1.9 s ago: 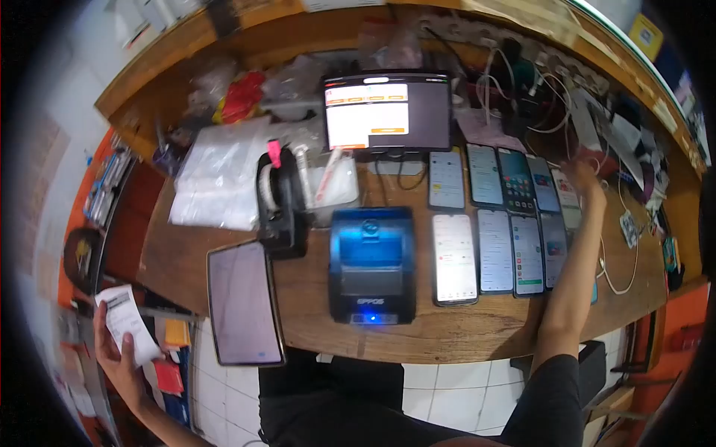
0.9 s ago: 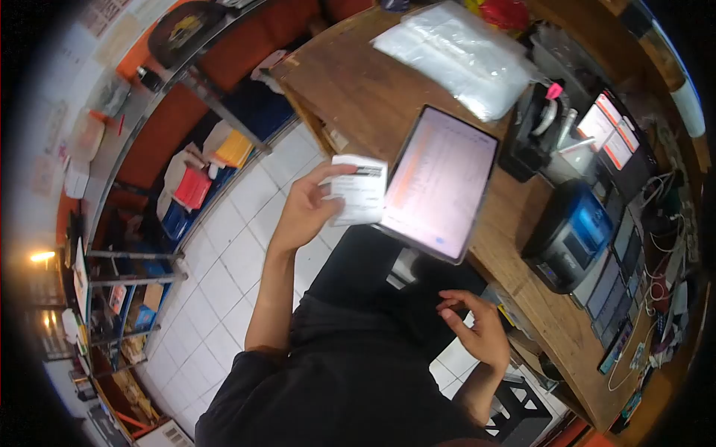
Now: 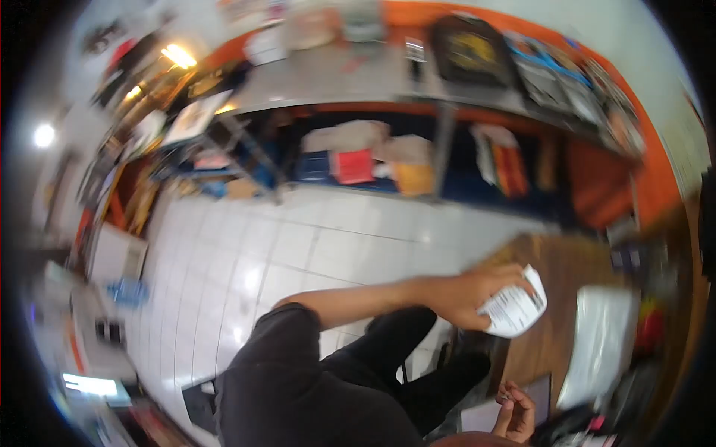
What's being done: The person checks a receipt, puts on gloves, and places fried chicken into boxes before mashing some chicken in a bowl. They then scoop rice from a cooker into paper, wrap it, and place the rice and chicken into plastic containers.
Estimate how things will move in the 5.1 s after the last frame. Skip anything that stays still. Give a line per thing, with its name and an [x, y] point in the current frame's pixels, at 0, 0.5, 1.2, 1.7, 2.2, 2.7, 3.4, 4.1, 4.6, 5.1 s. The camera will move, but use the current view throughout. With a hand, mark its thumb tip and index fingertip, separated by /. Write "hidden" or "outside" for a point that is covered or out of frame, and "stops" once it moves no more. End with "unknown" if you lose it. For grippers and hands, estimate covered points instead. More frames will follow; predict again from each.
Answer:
white printed receipt: [516, 305] [159, 201] [91, 185] [89, 207] [98, 115] [109, 88] stops
left hand: [493, 319]/[535, 293] [140, 229]/[140, 174] [130, 293]/[130, 291] [88, 209]/[87, 206] [97, 120]/[96, 113] [106, 87]/[107, 82] [105, 97]/[104, 91] [145, 155]/[146, 153] [94, 108]/[96, 104] [100, 82]/[101, 81]
right hand: [507, 402]/[513, 388] [154, 214]/[156, 189] [93, 185]/[89, 176] [87, 201]/[83, 202] [108, 139]/[109, 132] [176, 230]/[181, 230] [163, 197]/[171, 197] [165, 147]/[169, 149] [157, 160]/[162, 164] [154, 193]/[157, 197]

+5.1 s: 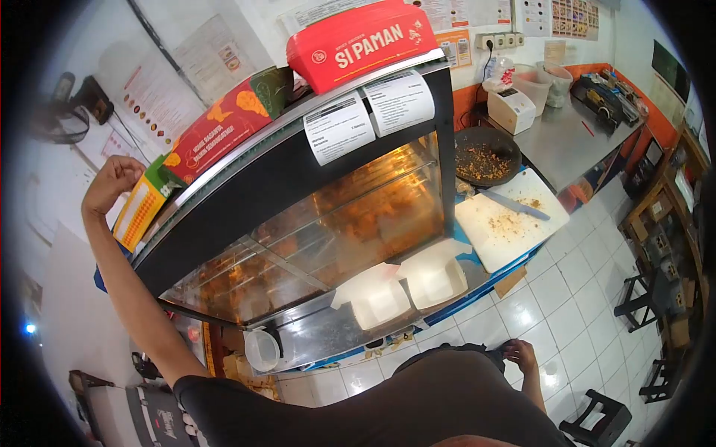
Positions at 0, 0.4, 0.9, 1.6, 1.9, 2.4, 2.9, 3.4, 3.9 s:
yellow and green food box with white inside: [140, 209] [145, 207] [145, 201] [142, 190] [144, 179] [54, 235] [384, 417] [471, 413] [470, 398]
left hand: [138, 171]/[142, 171] [148, 170]/[153, 162] [147, 167]/[153, 163] [142, 149]/[141, 152] [152, 139]/[144, 131] [58, 302]/[51, 302] outside [471, 437]/[460, 429] [442, 427]/[439, 421]
right hand: [517, 339]/[511, 342] [526, 330]/[520, 332] [522, 331]/[515, 332] [517, 342]/[511, 340] [523, 333]/[517, 331] [502, 299]/[491, 296] [420, 406]/[396, 365] [491, 412]/[474, 404] [514, 381]/[500, 354]

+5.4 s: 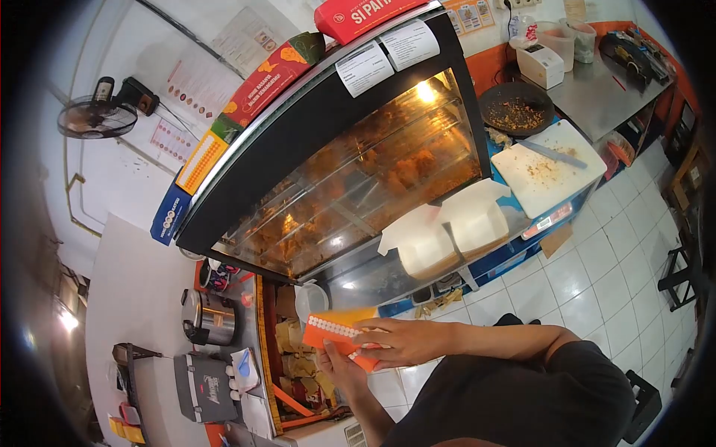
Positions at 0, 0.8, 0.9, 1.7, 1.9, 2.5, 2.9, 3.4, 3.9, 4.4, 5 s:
yellow and green food box with white inside: [342, 334] [331, 313] [340, 314] [358, 281] stops
left hand: [324, 344]/[327, 333] [340, 329]/[340, 320] [349, 330]/[350, 326] [350, 299]/[351, 293] [354, 300]/[352, 291] [448, 404]/[447, 406] [424, 345]/[422, 341] [450, 397]/[440, 394] [467, 215]/[459, 203] [451, 189]/[449, 179] [329, 321]/[316, 316]
right hand: [381, 367]/[365, 348] [358, 334]/[348, 315] [375, 331]/[366, 314] [476, 287]/[475, 275] [477, 277]/[476, 267] [469, 255]/[482, 250] [509, 168]/[514, 169] [474, 135]/[471, 130] [515, 124]/[513, 117] [461, 169]/[465, 169] [317, 289]/[302, 275]

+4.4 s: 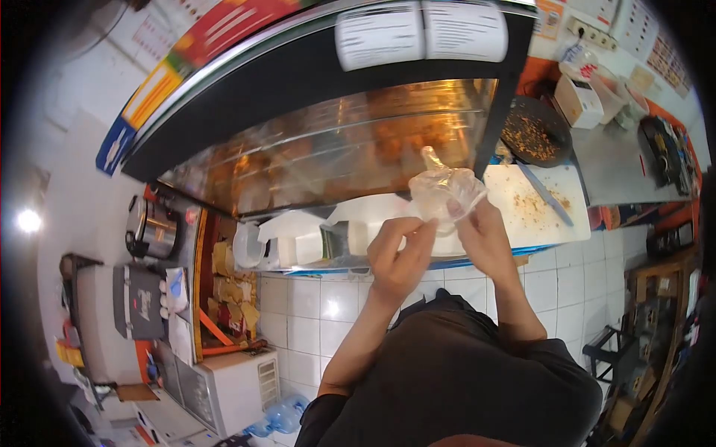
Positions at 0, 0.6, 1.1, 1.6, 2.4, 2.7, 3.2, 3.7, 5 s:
sliding glass door: [246, 173] [246, 173] [246, 173] [246, 173] [273, 174] [343, 152] stops
fried chicken piece: hidden hidden hidden hidden hidden hidden [286, 147] [256, 184] hidden
left hand: [427, 228]/[430, 221] [253, 318]/[240, 314] [237, 328]/[231, 324] [252, 277]/[252, 271] [266, 194]/[243, 191] [306, 277]/[308, 252] [269, 300]/[273, 287] [256, 287]/[259, 275] [346, 312]/[345, 305]
right hand: [450, 207]/[454, 203] [245, 291]/[234, 262] [210, 287]/[201, 288] [237, 233]/[254, 218] [294, 235]/[301, 223] [238, 182]/[249, 156] [268, 165]/[276, 144] [240, 189]/[244, 176] [539, 148]/[543, 144]

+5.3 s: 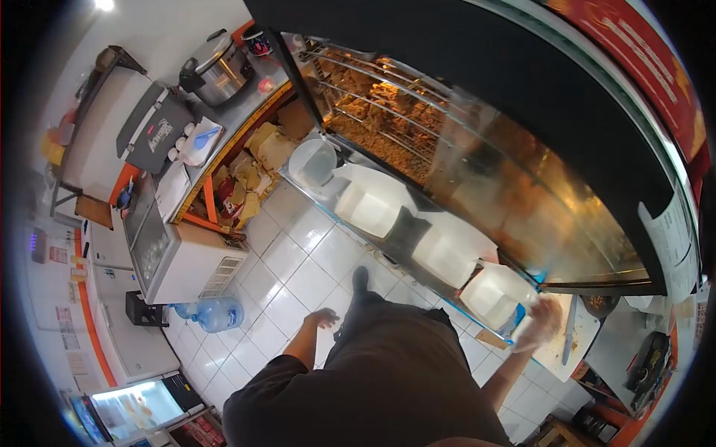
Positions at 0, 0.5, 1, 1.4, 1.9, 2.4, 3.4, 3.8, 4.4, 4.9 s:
fried chicken piece: hidden hidden [415, 82] [388, 118] [482, 263] [600, 307] hidden hidden hidden hidden
left hand: [339, 317]/[336, 314] [307, 298]/[310, 294] [296, 302]/[298, 302] [297, 289]/[299, 288] [314, 269]/[315, 268] [362, 314]/[365, 314] [335, 317]/[335, 314] [305, 199]/[281, 183] [319, 186]/[293, 164] [317, 178]/[286, 161]
right hand: [553, 305]/[548, 297] [383, 98]/[413, 80] [396, 90]/[424, 88] [388, 138]/[396, 123] [492, 281]/[503, 256] [596, 306]/[604, 309] [382, 283]/[381, 272] [361, 267]/[365, 266] [308, 182]/[322, 188] [321, 179]/[325, 180]

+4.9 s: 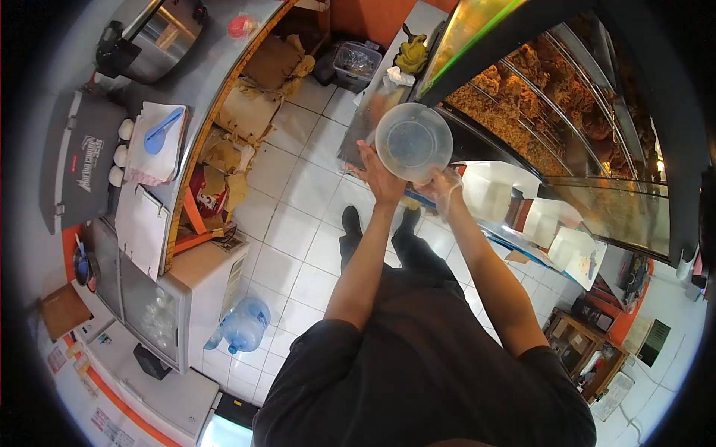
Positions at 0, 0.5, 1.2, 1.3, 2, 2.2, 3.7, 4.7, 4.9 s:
round clear plastic container: [414, 141] [411, 146] [400, 147] stops
left hand: [409, 162]/[360, 143] [402, 184]/[356, 154] [376, 184]/[361, 165] [362, 196]/[351, 184] [330, 258]/[325, 245] unknown
right hand: [429, 167]/[424, 164] [425, 171]/[418, 172] [414, 174]/[409, 181] [436, 185]/[434, 189] [603, 38]/[604, 28] unknown

